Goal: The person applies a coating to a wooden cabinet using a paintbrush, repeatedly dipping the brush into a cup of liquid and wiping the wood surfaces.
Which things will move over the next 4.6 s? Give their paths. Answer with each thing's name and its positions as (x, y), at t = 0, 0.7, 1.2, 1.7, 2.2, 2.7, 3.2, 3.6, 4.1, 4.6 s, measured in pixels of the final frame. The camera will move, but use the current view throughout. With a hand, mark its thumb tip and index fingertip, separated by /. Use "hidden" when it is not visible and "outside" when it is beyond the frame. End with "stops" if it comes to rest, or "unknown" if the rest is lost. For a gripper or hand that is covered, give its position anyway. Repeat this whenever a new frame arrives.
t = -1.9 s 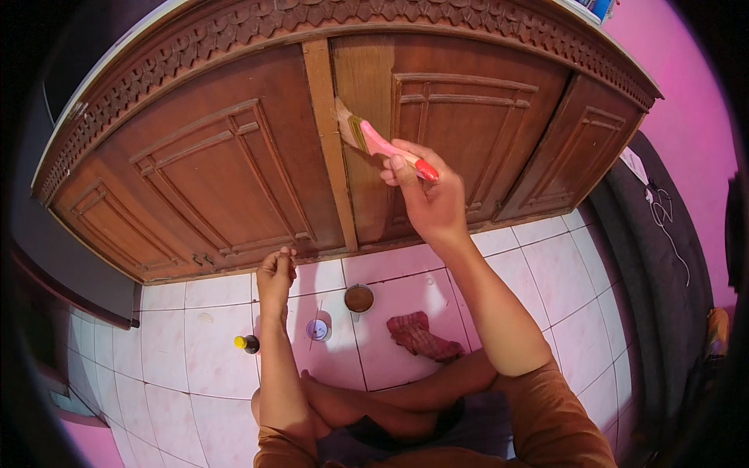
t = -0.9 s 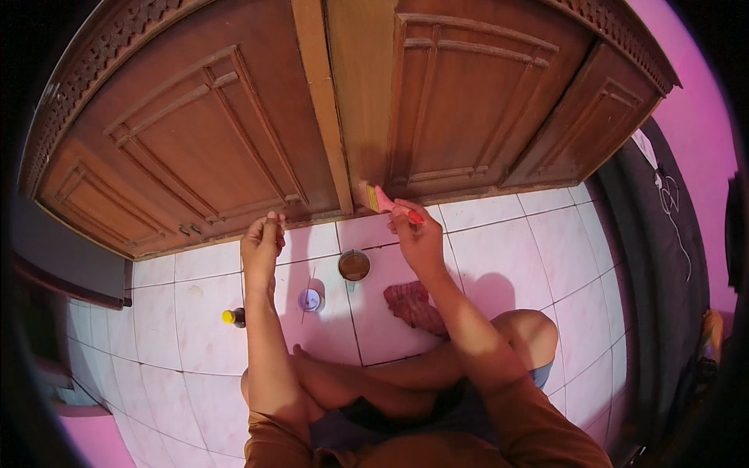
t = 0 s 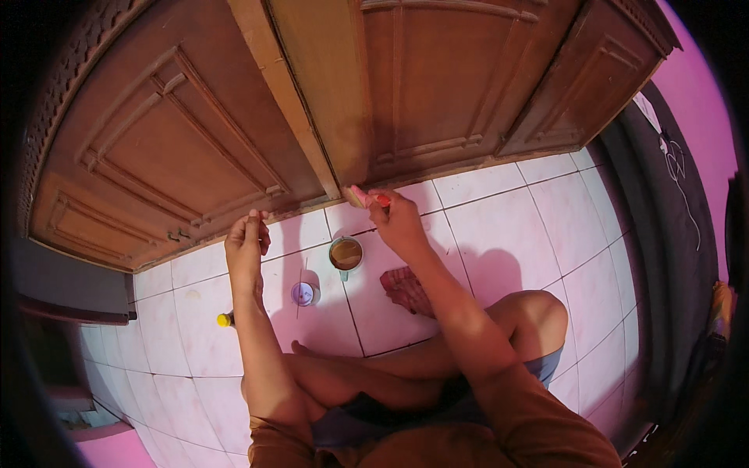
pink-handled paintbrush: (363, 197) (366, 193) (363, 171) (373, 180) (366, 198) (368, 200) (359, 202) (363, 205) (370, 201) (362, 165)
left hand: (253, 210)/(266, 216) (256, 209)/(269, 214) (256, 209)/(270, 216) (258, 205)/(272, 212) (252, 202)/(268, 206) (251, 199)/(267, 200) (254, 199)/(270, 202) stops
right hand: (369, 199)/(372, 194) (374, 194)/(377, 187) (372, 178)/(375, 170) (382, 186)/(383, 175) (373, 203)/(363, 192) (378, 206)/(373, 192) (370, 206)/(357, 195) (377, 206)/(364, 194) (379, 205)/(374, 194) (376, 179)/(363, 161)

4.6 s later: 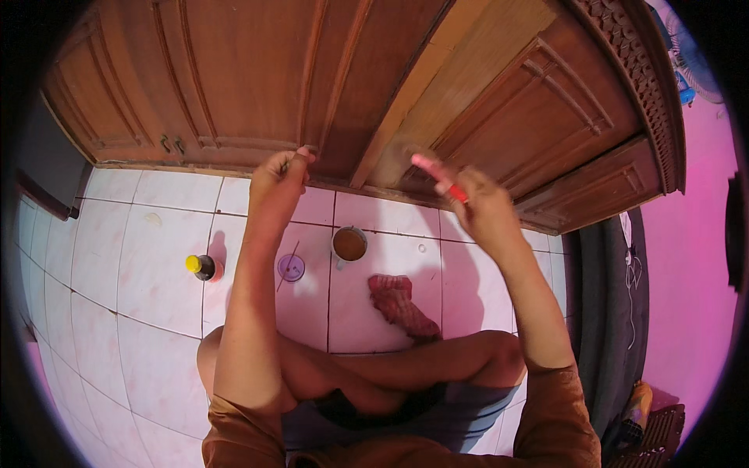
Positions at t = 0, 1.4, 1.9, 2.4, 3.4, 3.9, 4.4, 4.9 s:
pink-handled paintbrush: (433, 171) (472, 118) (442, 162) (406, 164) (499, 130) (609, 32) (482, 228) (499, 224)
left hand: (305, 149)/(314, 163) (309, 152)/(315, 166) (303, 150)/(311, 163) (306, 151)/(314, 165) (306, 152)/(312, 166) (308, 152)/(314, 166) (296, 164)/(300, 178) (375, 290)/(370, 299)
right hand: (439, 190)/(436, 168) (489, 136)/(489, 121) (459, 181)/(457, 161) (415, 170)/(417, 162) (522, 154)/(521, 130) (627, 68)/(626, 46) (493, 246)/(490, 231) (515, 231)/(505, 225)

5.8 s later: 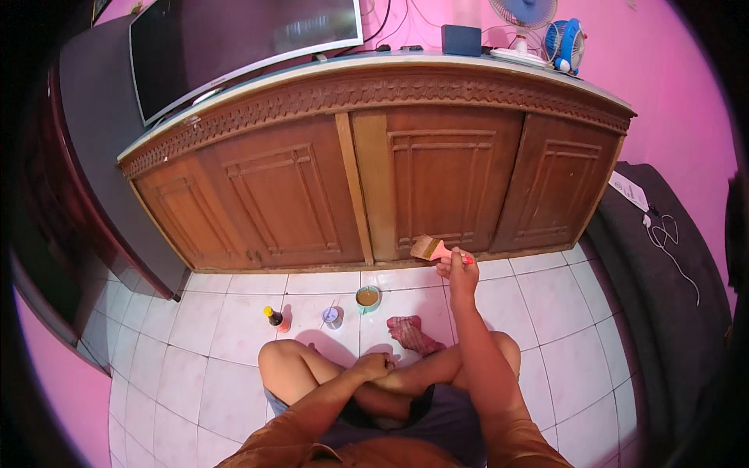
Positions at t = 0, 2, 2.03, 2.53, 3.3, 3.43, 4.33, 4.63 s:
pink-handled paintbrush: (441, 250) (373, 285) (373, 285) (372, 287) (393, 284) (396, 287) (399, 293) (398, 293)
left hand: (399, 363)/(387, 365) (425, 333)/(427, 333) (426, 333)/(427, 333) (426, 330)/(428, 332) (431, 337)/(427, 332) (431, 337)/(426, 332) (429, 339)/(426, 340) (429, 337)/(425, 340)
right hand: (456, 249)/(452, 251) (373, 279)/(377, 278) (372, 279)/(377, 278) (372, 281)/(378, 280) (403, 273)/(403, 279) (409, 276)/(408, 283) (415, 288)/(409, 295) (415, 288)/(411, 293)

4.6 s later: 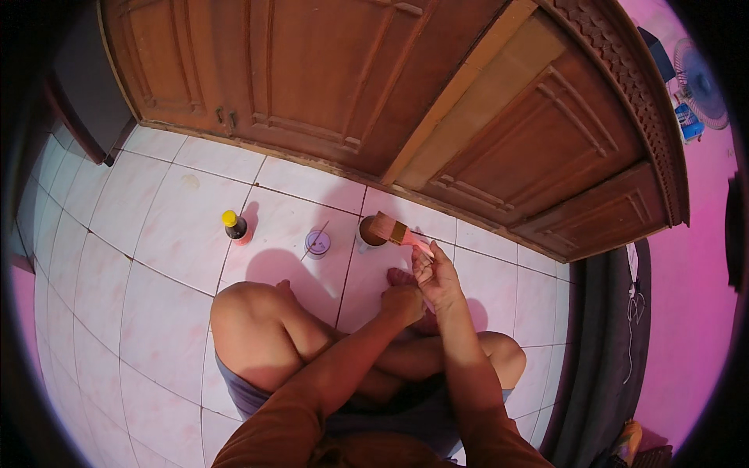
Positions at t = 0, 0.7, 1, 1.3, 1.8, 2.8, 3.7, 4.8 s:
pink-handled paintbrush: (408, 238) (420, 235) (466, 208) (483, 195) (482, 189) (489, 168) (558, 121) (538, 134)
right hand: (433, 242)/(424, 244) (444, 242)/(433, 244) (490, 222)/(482, 216) (500, 206)/(494, 199) (493, 198)/(491, 191) (499, 176)/(501, 171) (563, 138)/(563, 129) (520, 162)/(535, 143)

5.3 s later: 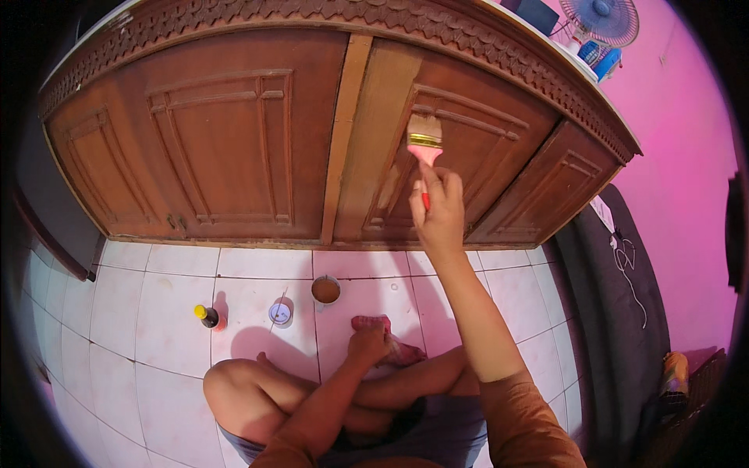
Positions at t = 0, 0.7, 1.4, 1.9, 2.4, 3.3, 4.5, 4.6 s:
pink-handled paintbrush: (425, 156) (416, 171) (424, 173) (419, 188) (428, 173) (401, 201) (386, 233) (389, 228)
left hand: (389, 336)/(379, 331) (392, 365)/(392, 357) (415, 383)/(377, 397) stops
right hand: (415, 190)/(422, 168) (420, 197)/(424, 180) (429, 198)/(435, 179) (423, 209)/(426, 193) (428, 199)/(434, 180) (404, 220)/(408, 205) (390, 240)/(391, 232) (391, 236)/(392, 228)

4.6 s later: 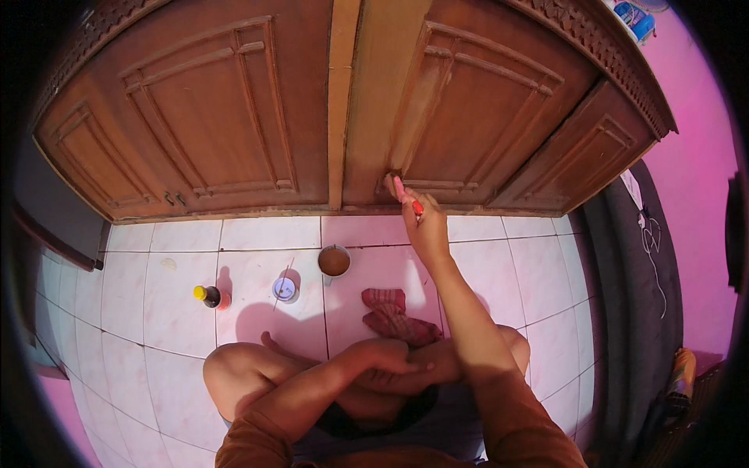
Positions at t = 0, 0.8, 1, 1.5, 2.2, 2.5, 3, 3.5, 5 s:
pink-handled paintbrush: (401, 192) (411, 181) (401, 193) (397, 178) (417, 142) (403, 171) (419, 148) (438, 99) (450, 86)
right hand: (404, 201)/(405, 191) (415, 192)/(416, 176) (406, 202)/(405, 186) (403, 189)/(397, 169) (422, 161)/(426, 147) (414, 176)/(418, 164) (427, 160)/(430, 149) (446, 120)/(452, 111) (456, 109)/(461, 90)

